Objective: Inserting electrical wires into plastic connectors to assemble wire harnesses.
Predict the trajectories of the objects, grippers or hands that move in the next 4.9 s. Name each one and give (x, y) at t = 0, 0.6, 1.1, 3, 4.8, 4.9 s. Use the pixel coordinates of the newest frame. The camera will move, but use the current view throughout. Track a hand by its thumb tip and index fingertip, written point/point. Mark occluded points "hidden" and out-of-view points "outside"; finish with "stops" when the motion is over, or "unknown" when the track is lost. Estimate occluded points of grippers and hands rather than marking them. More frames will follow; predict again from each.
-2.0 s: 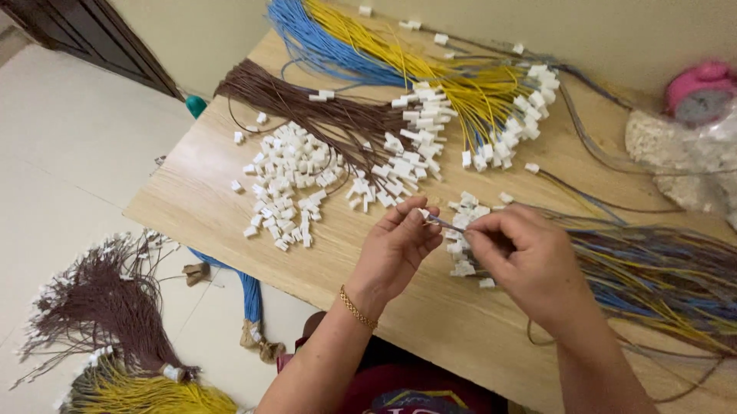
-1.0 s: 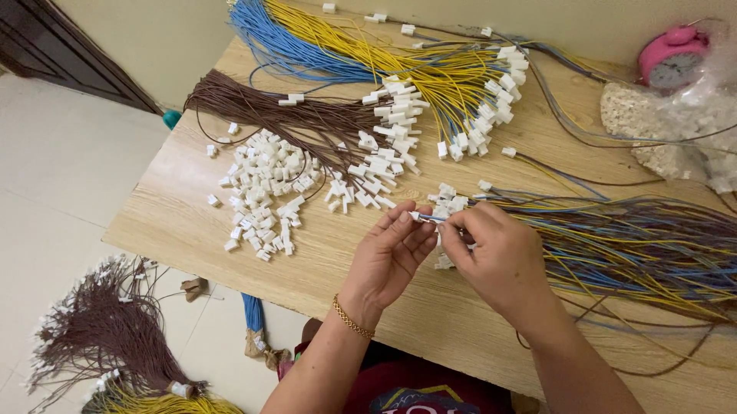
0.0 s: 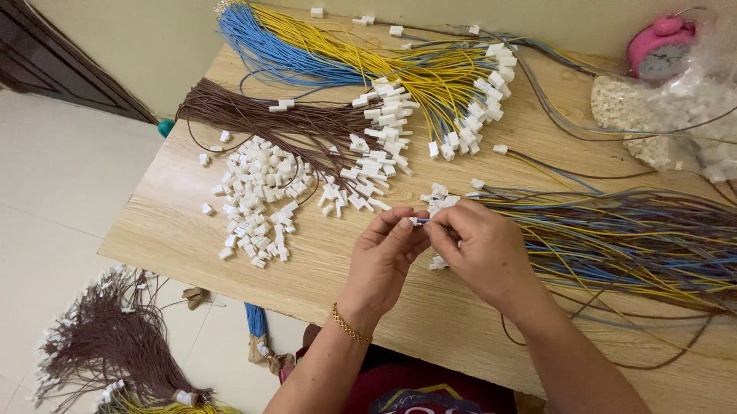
wire harness with white connector: (423, 221) (424, 219) (425, 221) (473, 216) hidden hidden
set of yellow, blue and brown wires: hidden hidden hidden hidden (459, 203) (446, 227)
left hand: (404, 222)/(411, 211) (406, 221)/(413, 211) (407, 221)/(416, 213) (456, 225)/(451, 212) (434, 176)/(457, 173) (427, 206)/(452, 200)
right hand: (430, 229)/(437, 225) (434, 226)/(439, 225) (434, 227)/(440, 225) (647, 169)/(646, 144) outside (553, 223)/(561, 188)

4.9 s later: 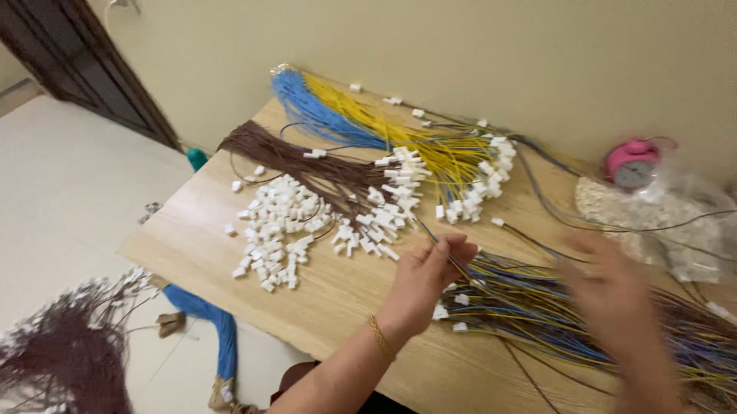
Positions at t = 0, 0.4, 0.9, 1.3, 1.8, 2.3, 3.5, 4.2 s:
set of yellow, blue and brown wires: (455, 263) (456, 258) (464, 273) (464, 275) (468, 277) (469, 273) (468, 268) (464, 267)
white plastic connector: hidden hidden hidden hidden hidden (382, 228) (429, 250) (420, 247)
left hand: (441, 241)/(463, 241) (374, 277)/(369, 266) (298, 280)/(272, 262) (331, 258)/(316, 241) (341, 232)/(339, 225) (382, 236)/(387, 217) (422, 250)/(429, 242) (412, 247)/(420, 240)
right hand: (548, 273)/(557, 246) (435, 253)/(428, 248) (438, 276)/(440, 270) (439, 280)/(438, 276) (445, 279)/(439, 275) (444, 269)/(441, 265) (451, 264)/(453, 270) (488, 248)/(479, 245)

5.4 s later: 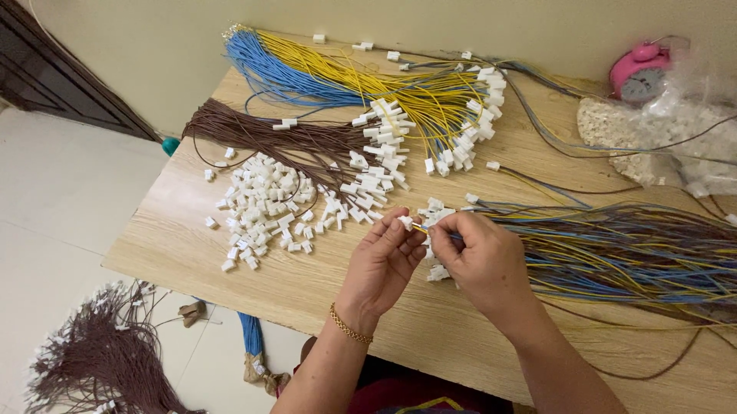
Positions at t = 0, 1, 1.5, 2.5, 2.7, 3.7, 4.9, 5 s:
set of yellow, blue and brown wires: (451, 236) (444, 238) (445, 241) (450, 264) (451, 264) (449, 247) stops
white plastic connector: (405, 222) (406, 226) (410, 229) (412, 250) (414, 248) (411, 234) (414, 239) (413, 239)
left hand: (395, 223)/(404, 212) (397, 227)/(402, 218) (398, 229)/(407, 220) (403, 250)/(409, 243) (405, 249)/(413, 240) (401, 232)/(410, 222) (407, 239)/(413, 230) (404, 240)/(409, 231)
right hand: (433, 232)/(443, 229) (424, 234)/(428, 226) (426, 241)/(434, 236) (430, 265)/(438, 258) (433, 264)/(440, 258) (430, 245)/(434, 242) stops

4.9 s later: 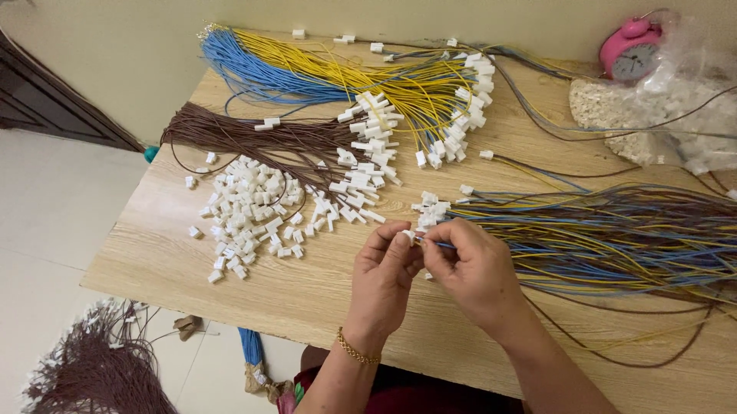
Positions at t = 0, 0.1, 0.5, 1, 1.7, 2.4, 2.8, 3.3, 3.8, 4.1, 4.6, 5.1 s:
white plastic connector: (409, 236) (407, 236) (402, 235) (405, 235) (412, 238) (407, 237) (408, 238) (407, 236) (408, 224) (408, 225) (407, 226) (400, 223)
left hand: (401, 237)/(407, 226) (398, 237)/(402, 228) (389, 234)/(398, 227) (392, 235)/(404, 224) (399, 237)/(408, 228) (399, 239)/(405, 229) (398, 237)/(404, 227) (398, 238)/(404, 229) (399, 225)/(405, 214) (397, 227)/(404, 214) (397, 227)/(403, 217) (388, 225)/(396, 214)
right hand: (424, 245)/(430, 238) (423, 247)/(429, 237) (432, 249)/(440, 247) (429, 249)/(435, 246) (427, 250)/(439, 247) (422, 246)/(432, 240) (420, 250)/(435, 248) (424, 245)/(430, 238) (423, 232)/(432, 224) (423, 231)/(436, 225) stops

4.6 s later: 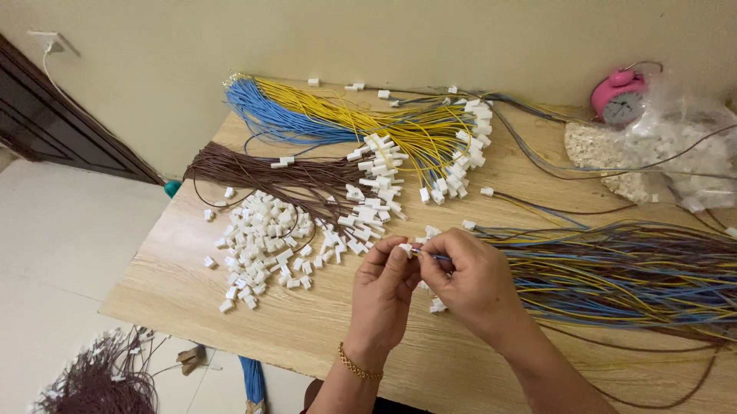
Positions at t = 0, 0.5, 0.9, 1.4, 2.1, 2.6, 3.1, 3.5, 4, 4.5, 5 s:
right hand: (422, 258)/(431, 250) (430, 258)/(435, 253) (428, 259)/(435, 258) (428, 257)/(431, 261) (422, 262)/(430, 259) (420, 263)/(428, 257) (418, 262)/(425, 257) (416, 264)/(426, 258) (419, 262)/(424, 256) (416, 265)/(425, 262) (428, 272)/(437, 264)

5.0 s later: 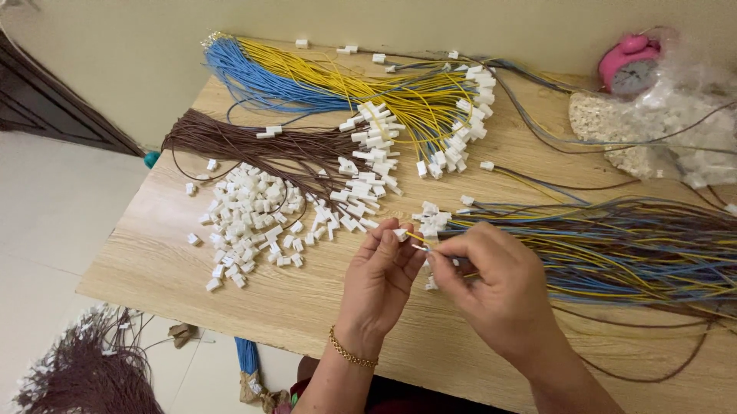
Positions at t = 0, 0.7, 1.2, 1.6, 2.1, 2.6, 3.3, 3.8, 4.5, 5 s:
set of yellow, blue and brown wires: (447, 256) (450, 243) (450, 245) (472, 237) (520, 284) (472, 250) (408, 204) (412, 204) (418, 222) (426, 232)
white plastic connector: (400, 235) (408, 235) (414, 235) (432, 226) (473, 262) (427, 239) (376, 199) (382, 196) (383, 213) (388, 222)
left hand: (386, 234)/(393, 223) (390, 231)/(401, 224) (397, 227)/(405, 227) (414, 217)/(420, 221) (454, 254)/(459, 255) (408, 233)/(411, 234) (360, 195)/(366, 195) (364, 190)/(373, 189) (364, 208)/(372, 206) (369, 219)/(378, 214)
right hand: (434, 259)/(443, 251) (429, 244)/(437, 240) (429, 243)/(438, 241) (453, 238)/(459, 233) (500, 292)/(511, 286) (448, 250)/(451, 246) (387, 206)/(394, 200) (392, 200)/(400, 193) (398, 225)/(403, 217) (406, 236)/(411, 227)

